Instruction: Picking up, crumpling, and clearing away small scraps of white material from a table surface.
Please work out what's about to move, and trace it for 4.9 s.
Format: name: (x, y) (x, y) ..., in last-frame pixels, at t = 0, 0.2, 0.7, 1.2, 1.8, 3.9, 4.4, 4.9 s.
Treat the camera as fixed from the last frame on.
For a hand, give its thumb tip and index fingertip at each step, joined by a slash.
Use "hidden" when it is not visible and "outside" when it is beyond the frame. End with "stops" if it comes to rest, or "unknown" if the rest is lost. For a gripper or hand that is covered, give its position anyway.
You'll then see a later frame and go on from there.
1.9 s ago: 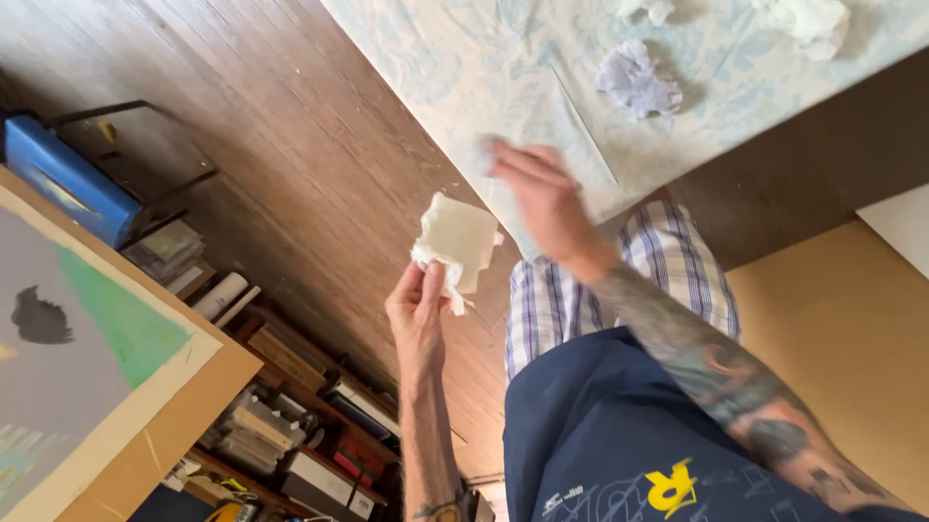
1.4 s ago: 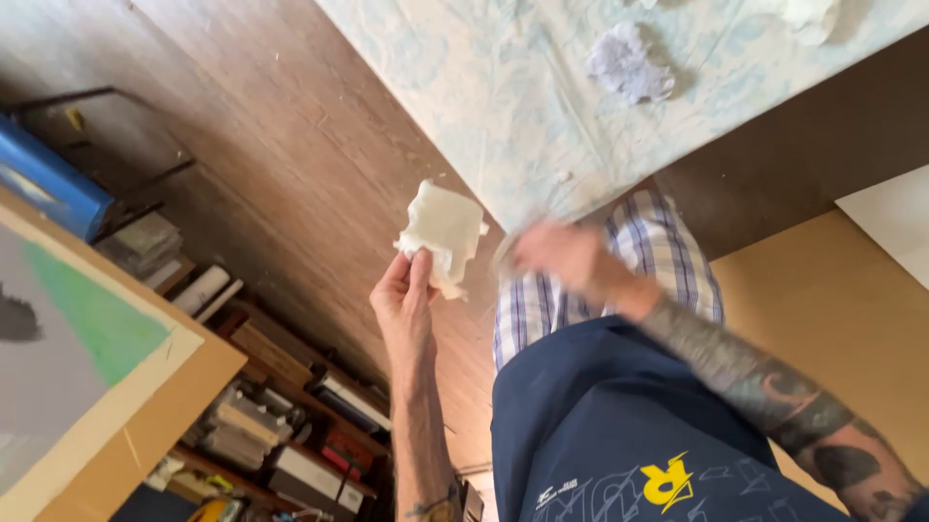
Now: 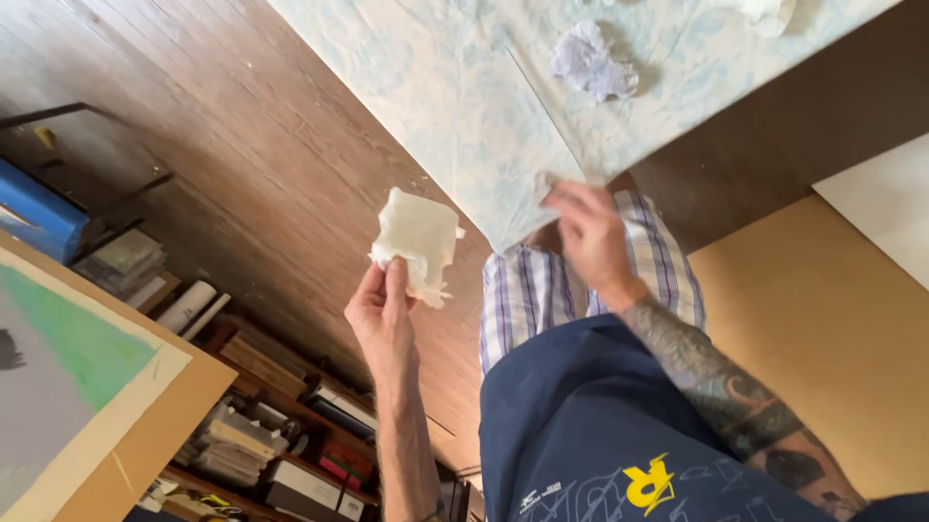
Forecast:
clear glass pane: (467, 188) (469, 187) (467, 189) (463, 192) (475, 220) (475, 209) (469, 180) (458, 183)
flat white paper towel: (417, 242) (414, 240) (415, 245) (413, 243) (431, 256) (397, 300) (442, 252) (442, 244)
crumpled pale lavender paper: (547, 188) (440, 326) (572, 164) (623, 249) outside outside stops
blue spray bottle: hidden hidden hidden hidden outside outside (755, 37) (625, 148)
left hand: (400, 259)/(398, 244) (397, 262)/(397, 247) (395, 263)/(394, 246) (399, 264)/(402, 243) (424, 280)/(438, 298) (415, 312)/(398, 279) (400, 283)/(415, 245) (438, 262)/(429, 239)
right hand: (558, 213)/(542, 202) (460, 334)/(441, 328) (586, 187)/(569, 172) (635, 257)/(618, 245) outside outside (692, 147)/(673, 105) (603, 227)/(594, 200)

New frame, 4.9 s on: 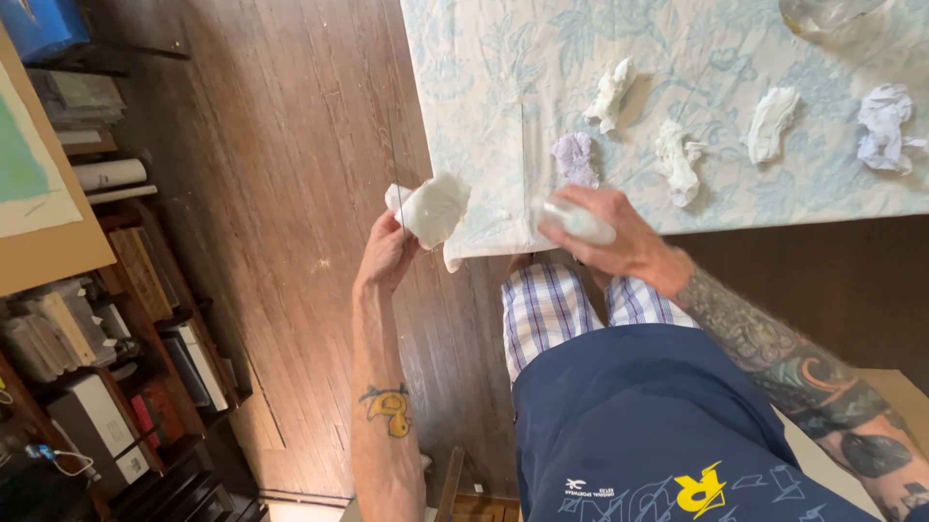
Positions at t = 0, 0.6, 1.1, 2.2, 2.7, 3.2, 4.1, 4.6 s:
clear glass pane: (464, 174) (461, 175) (462, 174) (464, 169) (443, 169) (441, 172) (449, 173) (451, 171)
flat white paper towel: (430, 207) (428, 207) (429, 207) (424, 197) (406, 194) (404, 192) (410, 196) (415, 192)
blue spray bottle: (575, 220) (600, 235) (677, 241) hidden hidden hidden hidden hidden
crumpled white tissue: (611, 94) (611, 94) (611, 94) (611, 94) (598, 104) (511, 114) (444, 122) (474, 119)
left hand: (420, 217)/(423, 200) (363, 201)/(413, 199) (352, 193)/(416, 188) (342, 178)/(418, 185) (332, 177)/(401, 181) stops
right hand: (544, 234)/(546, 220) (569, 252)/(579, 242) (632, 235)/(641, 238) unknown

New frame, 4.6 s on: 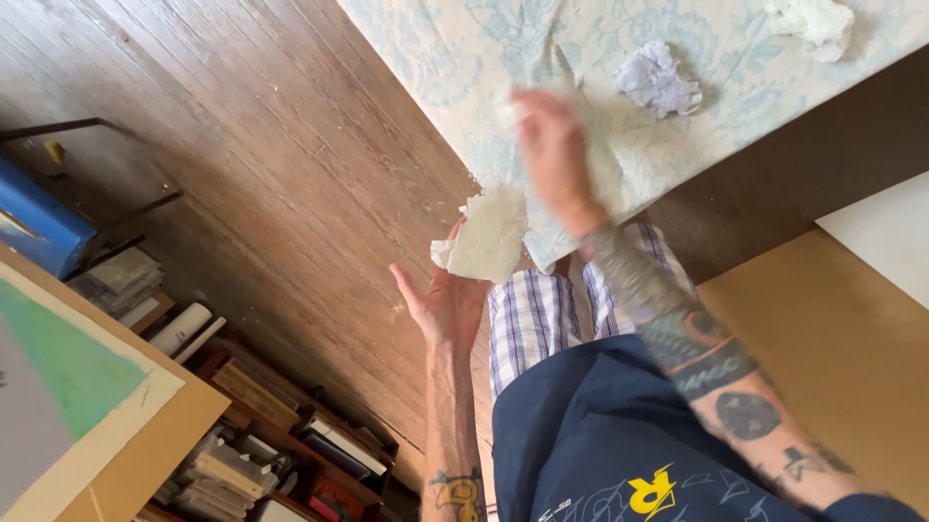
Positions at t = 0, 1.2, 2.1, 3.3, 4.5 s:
crumpled white tissue: (509, 112) (573, 83) (440, 253) (541, 239) (531, 112)
left hand: (388, 272)/(459, 221) (390, 265)/(462, 221) (387, 279)/(459, 233) (388, 266)/(463, 223) (455, 252)/(465, 220)
right hand: (518, 123)/(507, 100) (579, 101)/(571, 72) (468, 272)/(451, 251) (549, 247)/(537, 232) (531, 132)/(522, 104)

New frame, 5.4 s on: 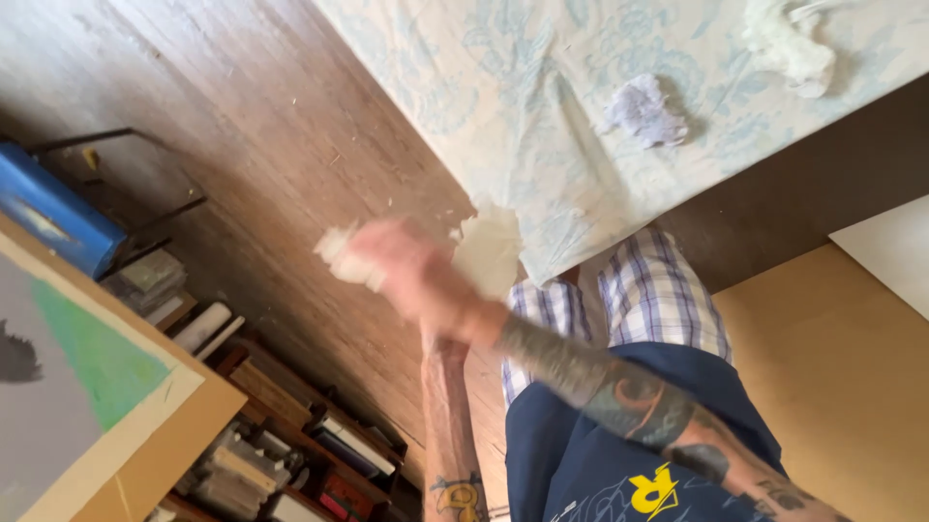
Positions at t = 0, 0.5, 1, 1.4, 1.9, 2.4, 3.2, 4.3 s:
crumpled pale lavender paper: hidden hidden hidden (652, 105) (548, 90) (470, 174) (563, 101) (563, 85)
crumpled white tissue: (344, 254) outside outside stops
left hand: (442, 279)/(452, 254) (446, 285)/(460, 253) (441, 285)/(454, 257) (445, 287)/(456, 255) (441, 289)/(455, 254) (441, 284)/(451, 246) (457, 293)/(457, 269) (457, 287)/(449, 262)
right hand: (391, 259)/(366, 231) outside unknown

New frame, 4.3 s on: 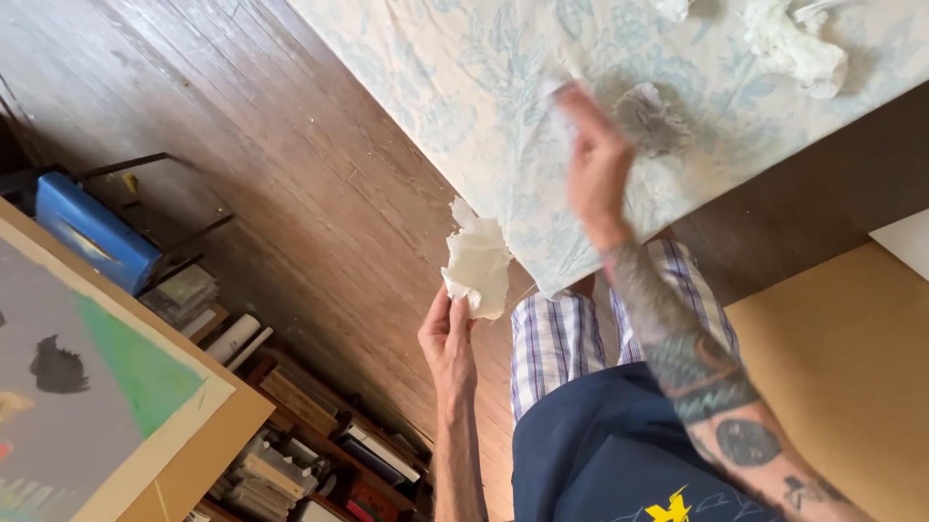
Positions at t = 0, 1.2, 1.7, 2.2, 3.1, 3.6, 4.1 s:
crumpled pale lavender paper: (559, 90) (550, 102) (576, 127) (548, 157) (402, 338) (554, 103) (463, 348)
left hand: (462, 298)/(454, 272) (465, 302)/(457, 276) (473, 308)/(452, 280) (453, 307)/(460, 284) (428, 337)/(421, 309) (452, 307)/(460, 277) (446, 302)/(457, 291)
right hand: (562, 137)/(535, 108) (562, 145)/(540, 119) (591, 151)/(566, 129) (559, 186)/(543, 164) (511, 271)/(489, 258) (586, 139)/(563, 118) (500, 341)/(476, 331)

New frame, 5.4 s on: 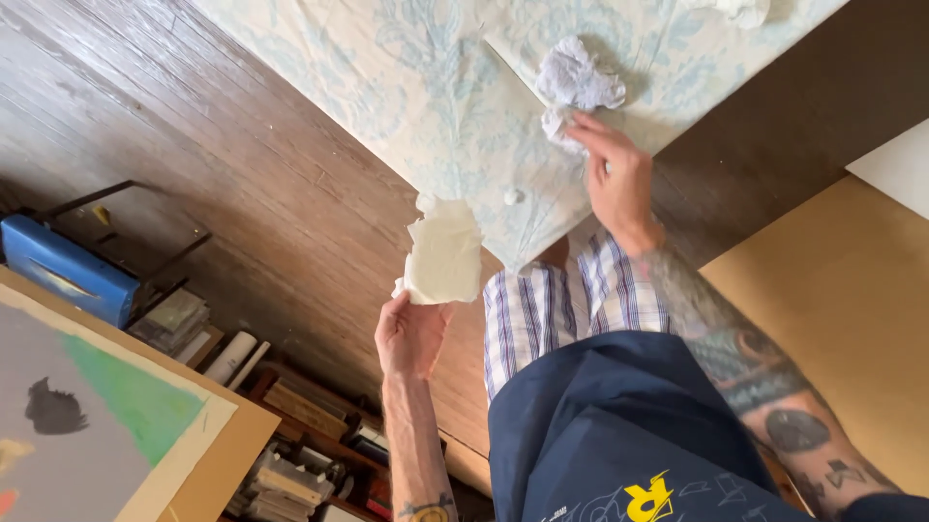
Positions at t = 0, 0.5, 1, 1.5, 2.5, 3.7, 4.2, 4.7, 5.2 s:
clear glass pane: (476, 200) (466, 197) (461, 193) (459, 187) (460, 185) (448, 181) (456, 175) (450, 168) (440, 173)
flat white paper towel: (441, 252) (431, 251) (417, 260) (404, 258) (397, 247) (384, 245) (389, 238) (386, 233) (381, 234)
crumpled pale lavender paper: (560, 126) (512, 165) (517, 105) (517, 105) (483, 122) (458, 274) (517, 156) (539, 123) (582, 177)
left hand: (402, 287)/(410, 261) (393, 285)/(406, 259) (352, 304)/(384, 270) (369, 287)/(371, 260) (375, 286)/(372, 257) (375, 270)/(371, 248) (380, 261)/(376, 245) stops
right hand: (576, 151)/(554, 138) (537, 176)/(512, 166) (545, 131)/(516, 121) (548, 129)/(517, 121) (502, 157)/(466, 147) (470, 266)/(455, 277) (541, 171)/(520, 165) (542, 145)/(525, 127) (602, 192)/(579, 183)

